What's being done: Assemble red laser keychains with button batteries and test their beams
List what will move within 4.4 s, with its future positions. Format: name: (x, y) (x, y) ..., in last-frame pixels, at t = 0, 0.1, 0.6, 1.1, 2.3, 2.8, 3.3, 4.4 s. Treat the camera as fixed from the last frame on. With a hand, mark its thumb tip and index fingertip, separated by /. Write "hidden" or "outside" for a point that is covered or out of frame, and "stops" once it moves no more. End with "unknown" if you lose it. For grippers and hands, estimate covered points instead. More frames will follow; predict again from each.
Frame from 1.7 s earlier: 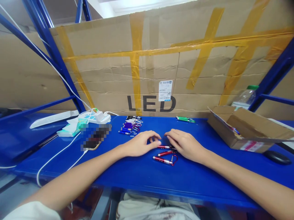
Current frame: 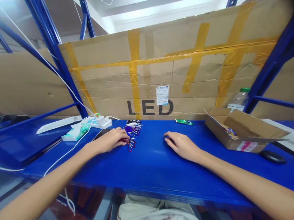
bunch of red laser keychains: (128, 142) (128, 142) (125, 140) (122, 139) stops
bunch of green laser keychains: (182, 122) (182, 122) (181, 121) (181, 123) (164, 142) (164, 142) (163, 141) (161, 141)
left hand: (128, 142)/(130, 141) (129, 142)/(131, 140) (151, 143)/(153, 140) (156, 146)/(158, 145) (153, 140)/(154, 139) (154, 140)/(154, 139) (154, 140)/(154, 139) (140, 117)/(153, 123)
right hand: (166, 139)/(164, 138) (167, 137)/(164, 137) (185, 126)/(180, 119) (183, 124)/(182, 120) (165, 144)/(161, 140) (165, 143)/(166, 140) (165, 140)/(166, 140) (167, 141)/(162, 140)

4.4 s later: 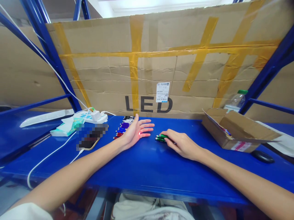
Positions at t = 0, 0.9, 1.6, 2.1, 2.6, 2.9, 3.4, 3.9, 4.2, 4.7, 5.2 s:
green laser keychain: (164, 136) (163, 137) (163, 136) (163, 136) (163, 136) (162, 136) (162, 138) (162, 150) (163, 151) stops
left hand: (139, 113)/(152, 121) (139, 114)/(152, 121) (139, 114)/(152, 122) (139, 114)/(153, 122) (139, 114)/(152, 122) (139, 114)/(153, 122) (140, 114)/(153, 122) (140, 114)/(153, 123) (140, 114)/(153, 123) (140, 114)/(153, 123) (147, 118)/(154, 126)
right hand: (166, 139)/(160, 138) (166, 140)/(160, 137) (165, 140)/(160, 137) (165, 140)/(159, 137) (165, 140)/(158, 137) (165, 140)/(159, 137) (165, 142)/(158, 138) (162, 150)/(161, 149) (162, 148)/(161, 149) (164, 140)/(160, 136) (164, 140)/(163, 140)

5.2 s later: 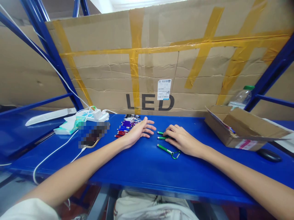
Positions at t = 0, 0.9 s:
left hand: (148, 116)/(155, 124) (162, 153)/(163, 149)

